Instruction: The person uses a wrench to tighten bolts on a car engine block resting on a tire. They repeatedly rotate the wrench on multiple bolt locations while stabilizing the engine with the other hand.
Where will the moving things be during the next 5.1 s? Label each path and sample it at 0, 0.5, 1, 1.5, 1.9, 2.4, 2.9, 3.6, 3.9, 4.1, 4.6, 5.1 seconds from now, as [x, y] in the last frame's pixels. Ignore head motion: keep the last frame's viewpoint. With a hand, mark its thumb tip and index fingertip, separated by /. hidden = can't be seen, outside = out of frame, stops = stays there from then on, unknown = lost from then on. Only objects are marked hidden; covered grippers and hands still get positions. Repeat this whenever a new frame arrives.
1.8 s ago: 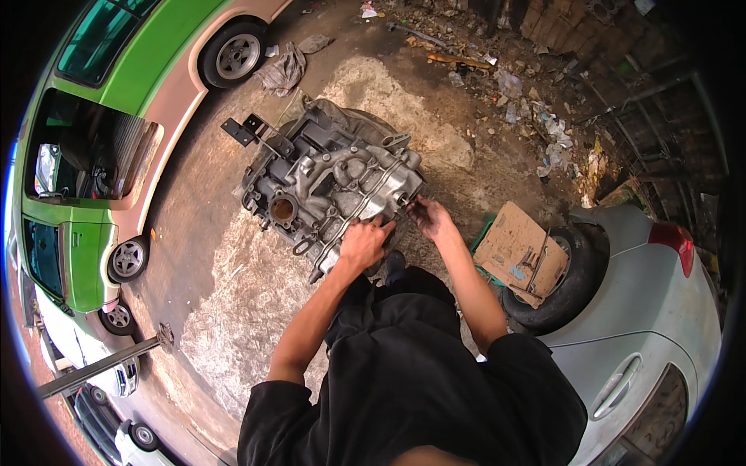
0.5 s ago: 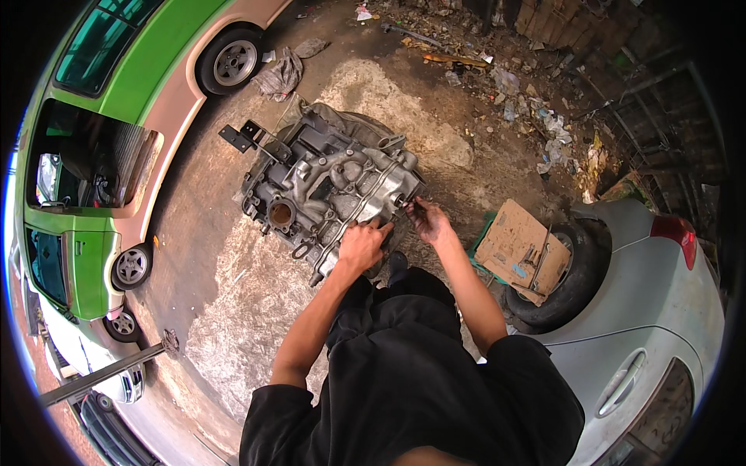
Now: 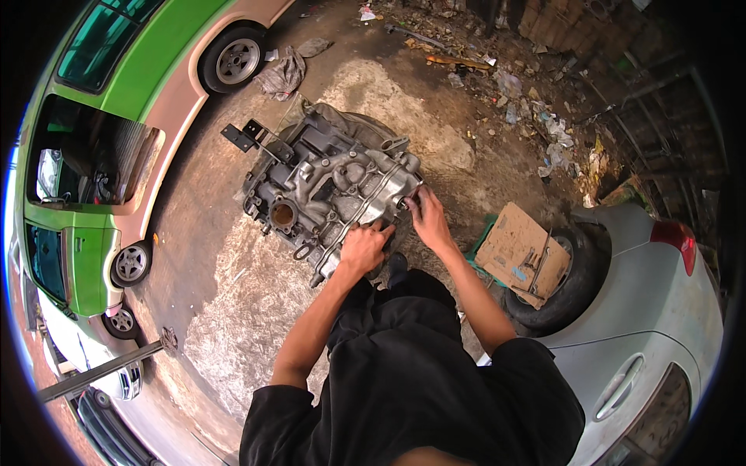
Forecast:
metal T-handle wrench: [414, 199] [436, 199] [414, 208] [417, 191] [412, 215] [422, 202] [415, 207] [421, 215] [431, 202] [420, 203] [420, 201] [426, 195]
right hand: [411, 201]/[413, 195] [432, 196]/[428, 199] [420, 201]/[416, 203] [413, 192]/[419, 189] [407, 225]/[406, 215] [424, 196]/[420, 200] [421, 197]/[419, 199] [416, 219]/[415, 213] [436, 194]/[432, 195] [428, 191]/[421, 198] stops

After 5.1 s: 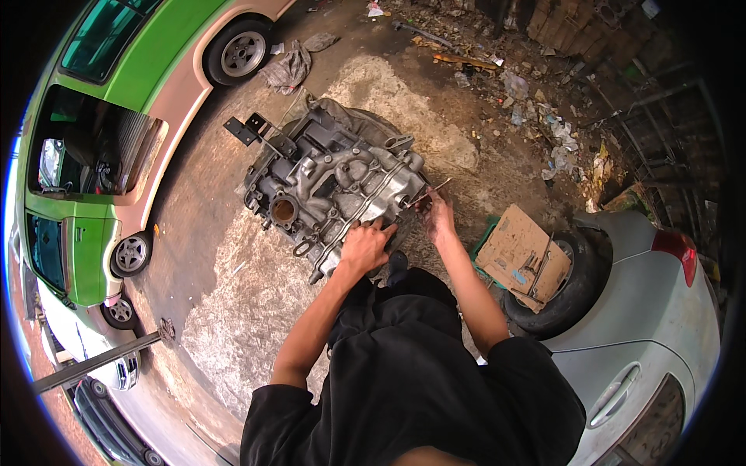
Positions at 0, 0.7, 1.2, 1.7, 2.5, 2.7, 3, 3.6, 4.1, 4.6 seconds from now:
metal T-handle wrench: [429, 195] [439, 201] [429, 199] [428, 199] [440, 198] [429, 201] [418, 205] [416, 212] [423, 197] [431, 201]
right hand: [430, 188]/[424, 191] [436, 196]/[431, 200] [433, 191]/[427, 197] [430, 187]/[422, 193] [438, 192]/[436, 193] [433, 193]/[430, 195] [427, 198]/[422, 200] [421, 206]/[418, 206] [418, 197]/[420, 199] [437, 193]/[431, 195]

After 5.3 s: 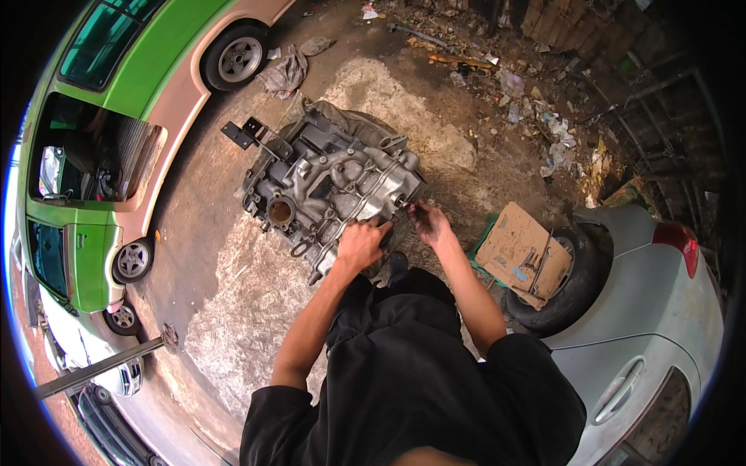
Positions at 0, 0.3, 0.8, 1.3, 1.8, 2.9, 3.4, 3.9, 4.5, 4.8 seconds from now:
metal T-handle wrench: [414, 209] [413, 208] [402, 208] [429, 197] [411, 205] [416, 203] [412, 207] [390, 210] [425, 198] [416, 202]
right hand: [421, 202]/[418, 203] [420, 199]/[417, 200] [399, 217]/[397, 206] [431, 190]/[428, 193] [419, 197]/[415, 199] [421, 196]/[416, 199] [420, 198]/[417, 200] [394, 219]/[389, 204] [429, 190]/[424, 195] [420, 192]/[417, 195]

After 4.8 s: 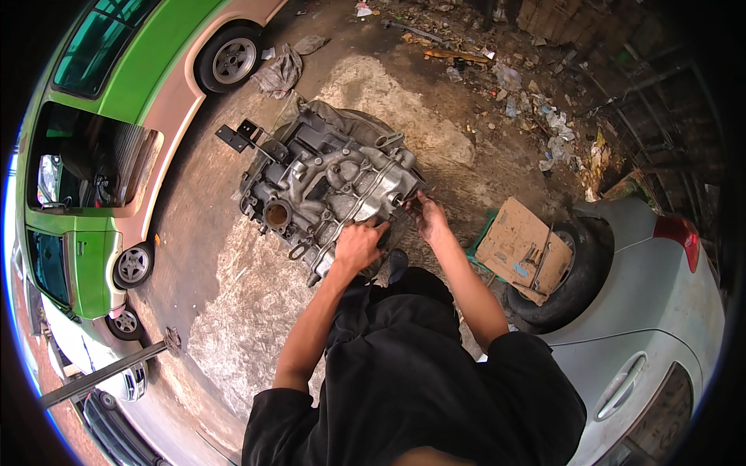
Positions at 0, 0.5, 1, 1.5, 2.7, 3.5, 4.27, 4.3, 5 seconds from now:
metal T-handle wrench: [414, 200] [393, 208] [429, 192] [413, 202] [411, 193] [413, 198] [411, 188] [412, 187] [404, 197]
left hand: [386, 248]/[385, 225] [382, 248]/[383, 226] [382, 248]/[386, 225] [385, 249]/[387, 225] [383, 248]/[386, 223] [387, 248]/[385, 223] [384, 249]/[387, 219] [386, 251]/[387, 219] [363, 211]/[348, 211]
right hand: [418, 190]/[415, 193] [391, 214]/[394, 202] [430, 186]/[427, 189] [418, 192]/[414, 196] [402, 196]/[402, 197] [405, 202]/[402, 206] [400, 196]/[401, 199] [400, 196]/[401, 199] [400, 203]/[397, 200]

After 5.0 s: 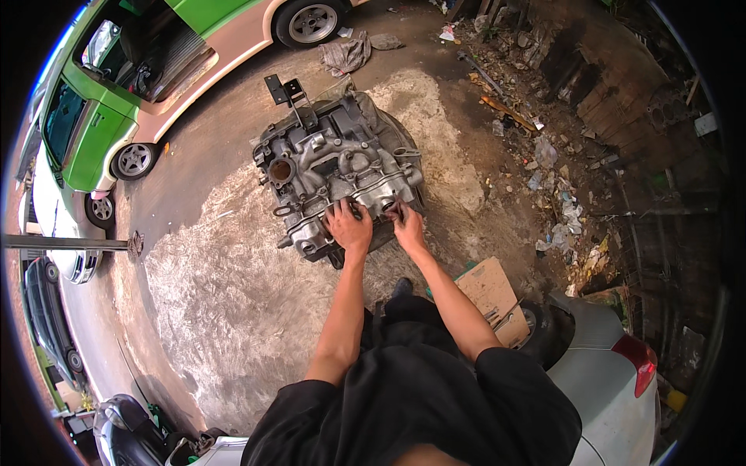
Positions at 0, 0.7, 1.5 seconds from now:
metal T-handle wrench: [397, 210] [396, 210] [425, 236]
right hand: [392, 213]/[390, 209] [398, 218]/[394, 213] [416, 239]/[416, 239]

